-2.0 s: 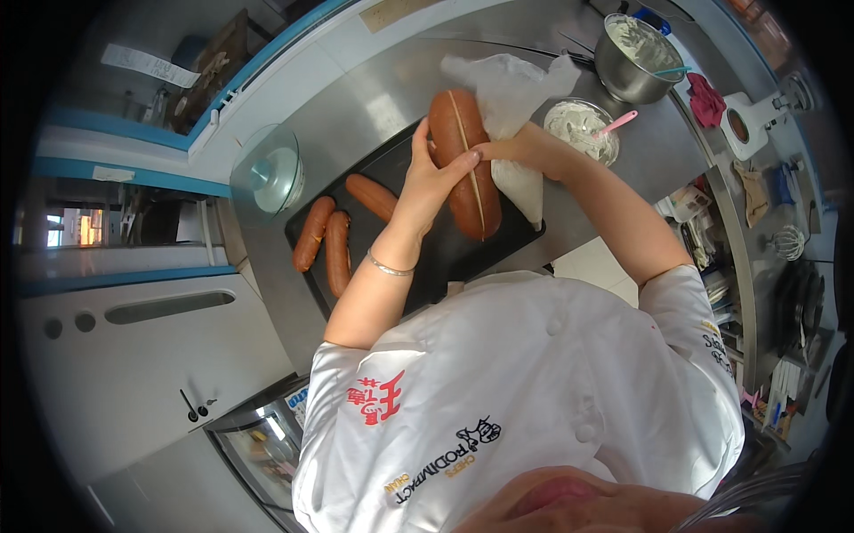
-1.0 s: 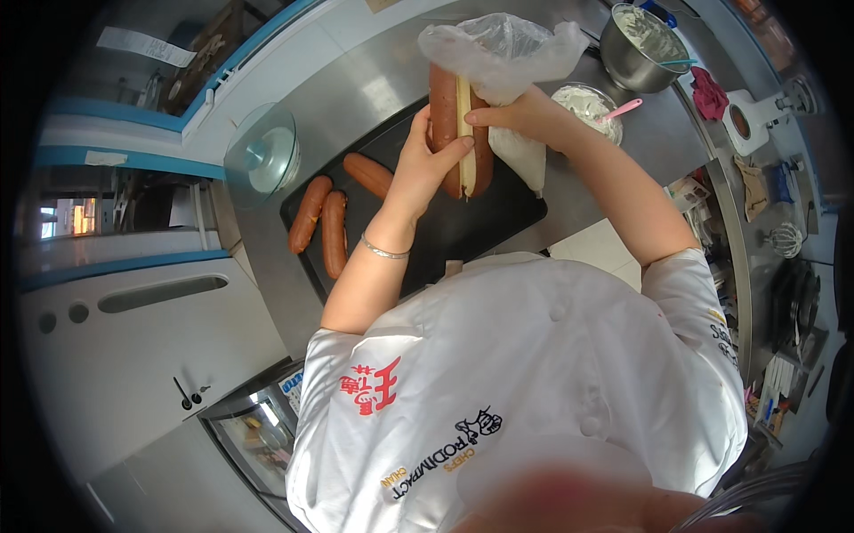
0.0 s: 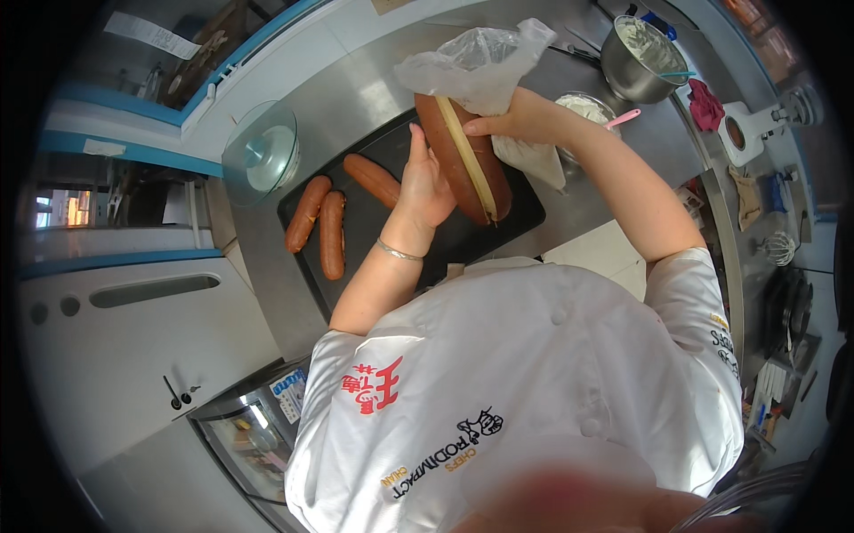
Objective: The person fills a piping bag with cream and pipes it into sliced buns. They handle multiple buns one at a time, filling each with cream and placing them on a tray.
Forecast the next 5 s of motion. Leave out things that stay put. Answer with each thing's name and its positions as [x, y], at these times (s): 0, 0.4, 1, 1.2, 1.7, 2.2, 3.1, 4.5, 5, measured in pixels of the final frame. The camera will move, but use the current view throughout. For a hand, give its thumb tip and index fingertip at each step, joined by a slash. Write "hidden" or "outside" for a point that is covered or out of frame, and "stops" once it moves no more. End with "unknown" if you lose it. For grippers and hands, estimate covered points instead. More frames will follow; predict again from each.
long sliced brown bun: [463, 153] [435, 145] [457, 158] [451, 157] [446, 148] [452, 154] [431, 143] [386, 122] [443, 142]
plastic piping bag of cream: [510, 113] [545, 102] [493, 87] [508, 76] [623, 109] [542, 134] [543, 157] [682, 63] [572, 128]
left hand: [412, 126]/[466, 119] [396, 123]/[442, 111] [418, 123]/[472, 121] [424, 128]/[462, 117] [402, 118]/[442, 98] [407, 115]/[467, 82] [389, 116]/[447, 96] [349, 107]/[390, 82] [403, 110]/[458, 92]
right hand: [467, 130]/[463, 103] [503, 82]/[498, 98] [449, 88]/[445, 69] [464, 64]/[461, 64] [768, 145]/[680, 117] [669, 198]/[578, 152] [680, 210]/[588, 176] [722, 36]/[701, 31] [768, 244]/[643, 177]

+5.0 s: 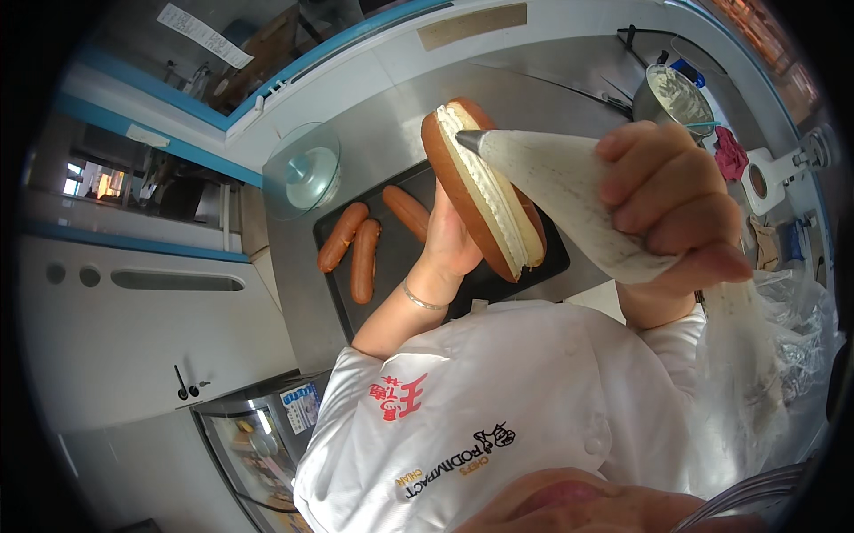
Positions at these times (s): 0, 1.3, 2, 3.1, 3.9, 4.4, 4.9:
long sliced brown bun: [482, 191] [485, 193] [482, 190] [465, 184] [448, 180] [439, 178] [431, 175]
plastic piping bag of cream: [594, 200] [597, 205] [592, 219] [587, 241] [573, 262] [572, 270] [578, 276]
left hand: [448, 156]/[498, 144] [445, 170]/[499, 154] [434, 166]/[495, 151] [427, 165]/[479, 145] [404, 167]/[454, 139] unknown
right hand: [750, 303]/[650, 243] [740, 330]/[657, 252] [729, 352]/[655, 276] [714, 365]/[646, 299] [693, 385]/[630, 324] [689, 389]/[634, 328] [698, 394]/[640, 335]

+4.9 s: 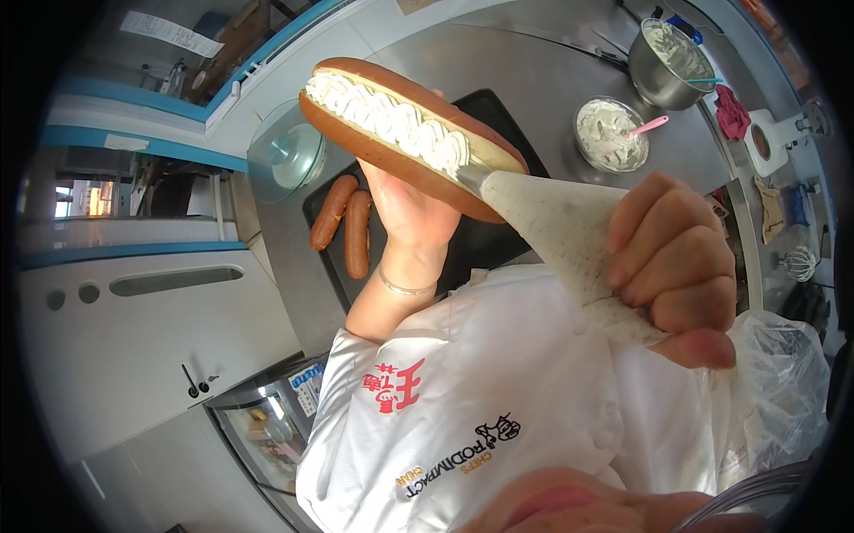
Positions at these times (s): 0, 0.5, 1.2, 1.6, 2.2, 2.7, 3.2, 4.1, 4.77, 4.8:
long sliced brown bun: [412, 137] [400, 135] [384, 134] [385, 134] [454, 150] [476, 161] stops
plastic piping bag of cream: [587, 243] [596, 248] [607, 232] [607, 241] [683, 168] [693, 171] [671, 123] [594, 136] [685, 147] [685, 149]
left hand: [361, 133]/[402, 92] [349, 134]/[383, 90] [335, 132]/[367, 88] [336, 129]/[369, 85] [418, 134]/[453, 119] [445, 162]/[486, 161] [480, 177]/[462, 151] [543, 203]/[528, 137] [413, 170]/[400, 193] [411, 169]/[398, 192]
right hand: [727, 384]/[660, 311] [734, 383]/[664, 311] [747, 356]/[678, 297] [740, 362]/[678, 302] [744, 123]/[732, 162] [744, 120]/[736, 156] [610, 107]/[603, 132] [610, 86]/[576, 88] [733, 113]/[718, 134] [734, 113]/[719, 135]

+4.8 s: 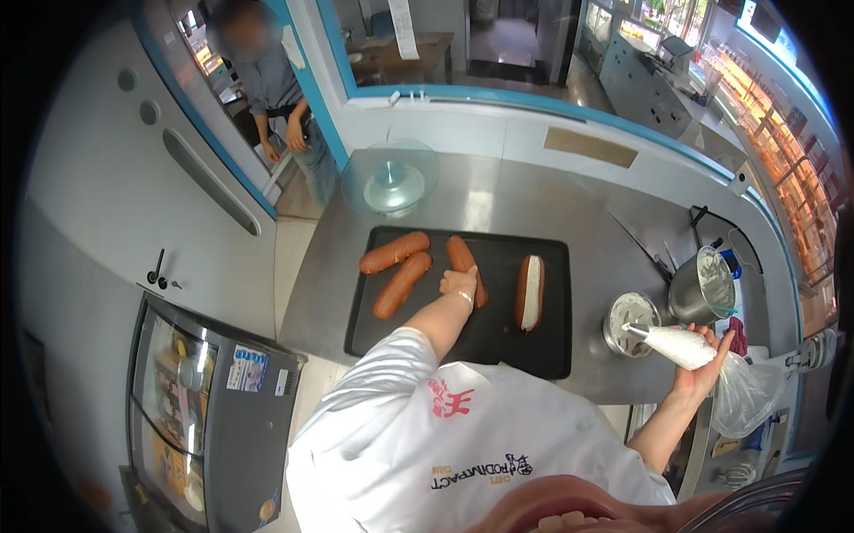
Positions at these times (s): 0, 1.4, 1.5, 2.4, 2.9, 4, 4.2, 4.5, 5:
long sliced brown bun: [466, 269] [543, 250] [537, 246] [527, 210] [523, 248] [516, 254] [512, 258] [513, 262] [489, 239]
plastic piping bag of cream: [686, 349] [599, 327] [590, 318] [561, 312] [614, 277] [569, 224] [567, 208] [571, 211] [587, 255]
left hand: [476, 266]/[452, 275] [540, 296]/[518, 232] [540, 291]/[516, 225] [523, 243]/[525, 216] [499, 216]/[523, 208] [493, 208]/[528, 218] [493, 217]/[528, 228] [497, 222]/[526, 230] [479, 203]/[507, 209]
right hand: [732, 333]/[715, 346] [537, 284]/[550, 280] [529, 285]/[541, 281] [536, 253]/[542, 249] [549, 252]/[550, 246] [537, 230]/[539, 214] [536, 214]/[537, 202] [537, 217]/[538, 211] [570, 216]/[567, 224]

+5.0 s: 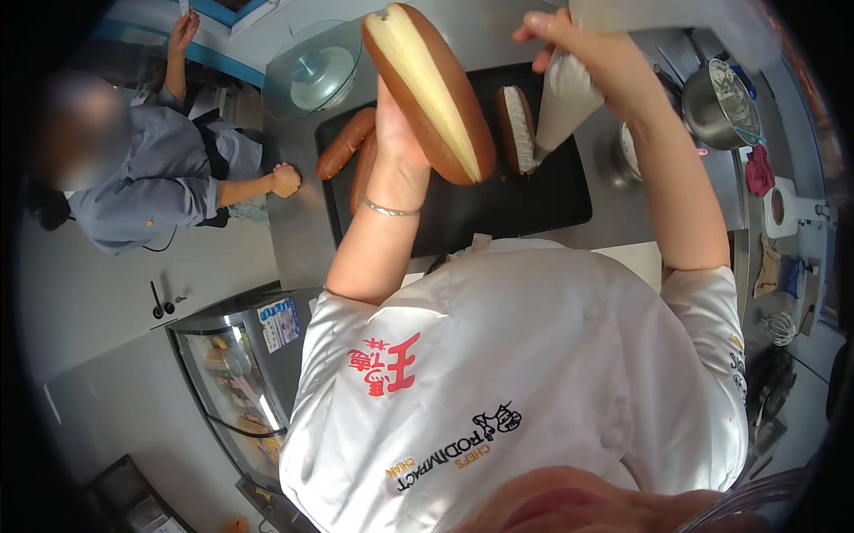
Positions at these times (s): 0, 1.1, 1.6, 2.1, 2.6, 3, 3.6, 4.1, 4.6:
long sliced brown bun: [427, 93] [410, 71] [464, 104] [490, 110] [486, 111] [468, 104] [432, 87] [429, 81] [408, 74]
plastic piping bag of cream: [574, 77] [628, 91] [712, 94] [667, 120] [656, 118] [639, 153] [599, 211] [598, 201] [593, 226]
left hand: [394, 55]/[435, 47] [384, 51]/[416, 39] [424, 79]/[487, 69] [444, 69]/[508, 38] [433, 74]/[503, 44] [428, 77]/[495, 62] [384, 71]/[440, 48] [373, 62]/[436, 38] [357, 59]/[408, 34]
right hand: [528, 27]/[528, 39] [613, 30]/[579, 32] unknown

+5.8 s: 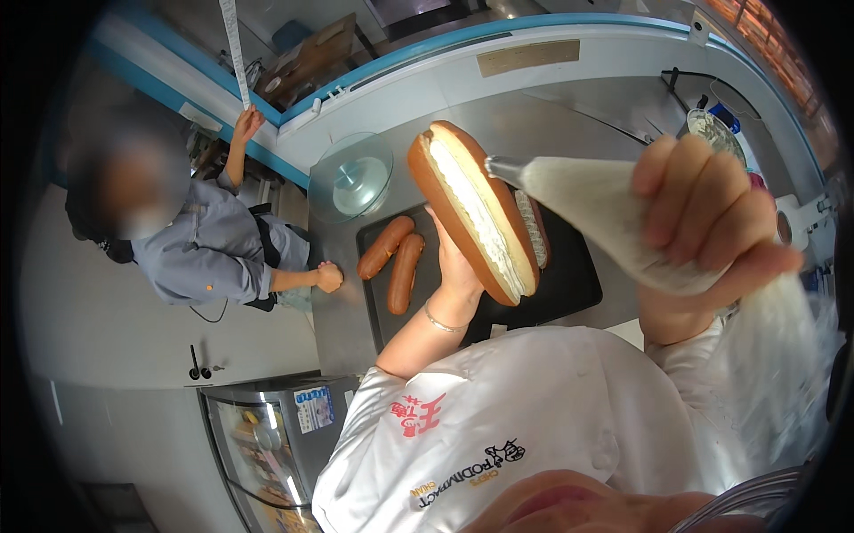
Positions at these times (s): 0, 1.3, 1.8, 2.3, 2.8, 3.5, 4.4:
long sliced brown bun: [472, 212] hidden [479, 221] [476, 224] [469, 219] [457, 212] [441, 212]
plastic piping bag of cream: [638, 224] [598, 227] [589, 249] [583, 257] [569, 260] [564, 267] [577, 277]
right hand: [804, 272]/[708, 266] [758, 316]/[661, 270] [736, 341]/[650, 295] [722, 377]/[640, 314] [701, 388]/[630, 320] [686, 371]/[617, 317] [664, 374]/[627, 322]

